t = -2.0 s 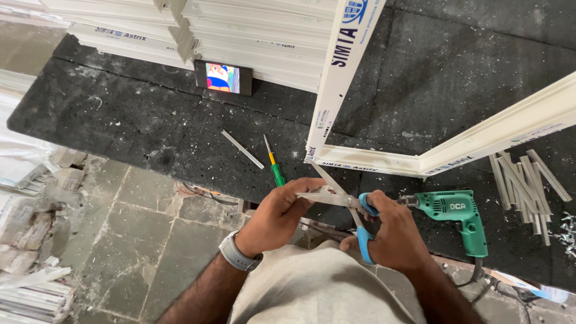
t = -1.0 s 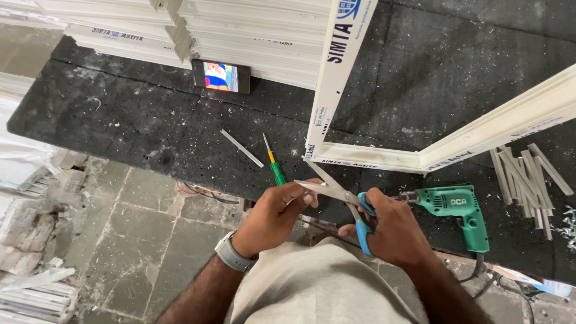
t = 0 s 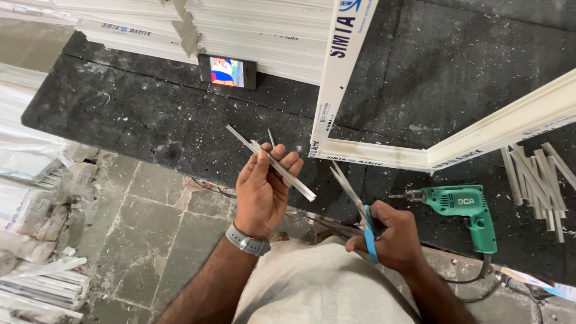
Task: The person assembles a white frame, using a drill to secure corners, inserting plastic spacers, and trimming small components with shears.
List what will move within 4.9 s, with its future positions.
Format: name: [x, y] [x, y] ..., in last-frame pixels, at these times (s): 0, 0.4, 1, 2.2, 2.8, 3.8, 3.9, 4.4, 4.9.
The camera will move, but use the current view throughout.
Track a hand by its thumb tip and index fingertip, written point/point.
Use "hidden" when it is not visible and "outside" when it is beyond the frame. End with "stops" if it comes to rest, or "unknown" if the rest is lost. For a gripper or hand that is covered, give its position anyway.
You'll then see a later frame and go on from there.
blue-handled scissors: [360, 207] [365, 192] [363, 193] [374, 195] [363, 195] [247, 167] [252, 167] stops
gray spacer strip: [284, 171] [291, 164] [307, 208] [302, 197] [284, 185] [238, 184] [233, 184] [308, 186] hidden
left hand: [259, 153]/[270, 149] [266, 160]/[267, 161] [312, 217]/[289, 211] [299, 198]/[291, 205] [277, 178]/[258, 183] [236, 193]/[239, 184] [234, 192]/[235, 185] [300, 190]/[303, 181] [381, 170]/[385, 166]
right hand: [344, 246]/[372, 230] [336, 230]/[373, 218] [332, 228]/[372, 216] [345, 210]/[370, 213] [333, 226]/[363, 210] [256, 189]/[262, 176] [260, 187]/[264, 175] [312, 217]/[315, 211] [438, 236]/[443, 230]

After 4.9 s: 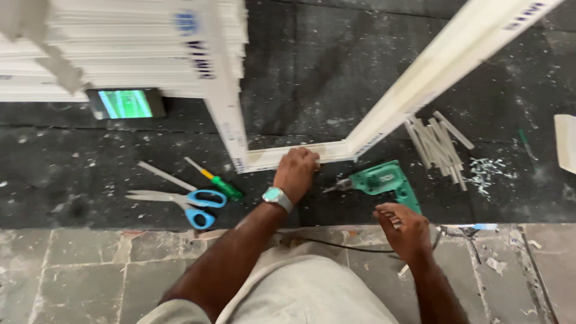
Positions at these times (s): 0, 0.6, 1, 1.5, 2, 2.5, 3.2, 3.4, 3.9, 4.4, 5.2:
left hand: [313, 164]/[316, 160] [320, 156]/[319, 150] [324, 157]/[324, 152] [327, 158]/[325, 154] [309, 165]/[304, 145] [302, 164]/[297, 159] [299, 164]/[293, 160] [300, 164]/[294, 160] [301, 164]/[295, 160] [300, 165]/[295, 161] [301, 161]/[297, 157]
right hand: [376, 213]/[379, 206] [476, 171]/[480, 164] [479, 154]/[479, 155] [344, 187]/[337, 184] [314, 197]/[323, 192] [313, 200]/[324, 197] [309, 201]/[321, 196] [311, 201]/[322, 196] [313, 202]/[323, 197] [320, 181]/[320, 164] [326, 156]/[321, 154]

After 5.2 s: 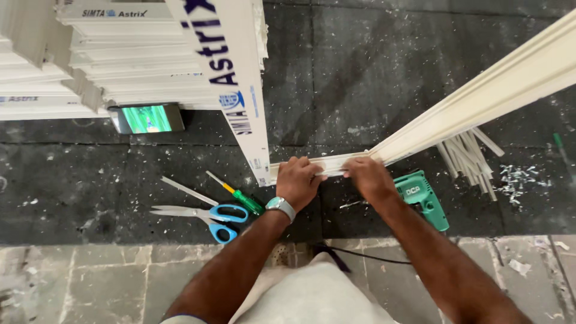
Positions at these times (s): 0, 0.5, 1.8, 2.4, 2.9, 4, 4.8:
right hand: [350, 170]/[345, 168] [364, 182]/[361, 171] [414, 222]/[426, 189] [416, 221]/[428, 186] [416, 221]/[427, 188] [416, 220]/[429, 186] [421, 223]/[417, 201]

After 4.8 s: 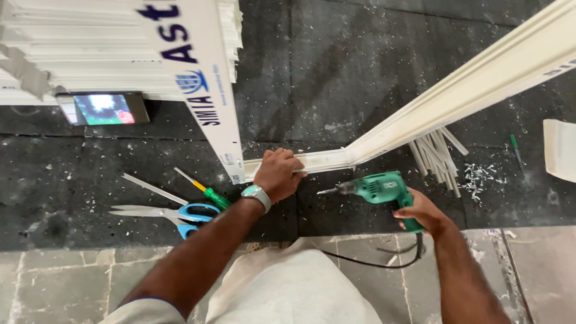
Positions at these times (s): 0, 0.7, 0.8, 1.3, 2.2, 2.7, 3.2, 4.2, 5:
green electric drill: [384, 189] [386, 182] [379, 179] [369, 171] [335, 153] [334, 152] [328, 153] [325, 159] [368, 180]
right hand: [392, 215]/[389, 193] [396, 204]/[410, 170] [388, 200]/[406, 162] [375, 193]/[394, 152] [340, 183]/[339, 135] [327, 172]/[329, 143] [330, 177]/[326, 143] [329, 182]/[316, 148] [372, 198]/[365, 160]

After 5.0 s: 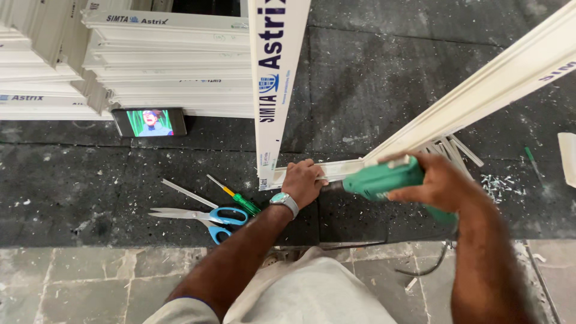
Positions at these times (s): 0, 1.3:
green electric drill: [385, 181] [394, 209]
left hand: [325, 182]/[321, 178] [311, 229]/[307, 222]
right hand: [390, 197]/[381, 164] [477, 193]/[481, 197]

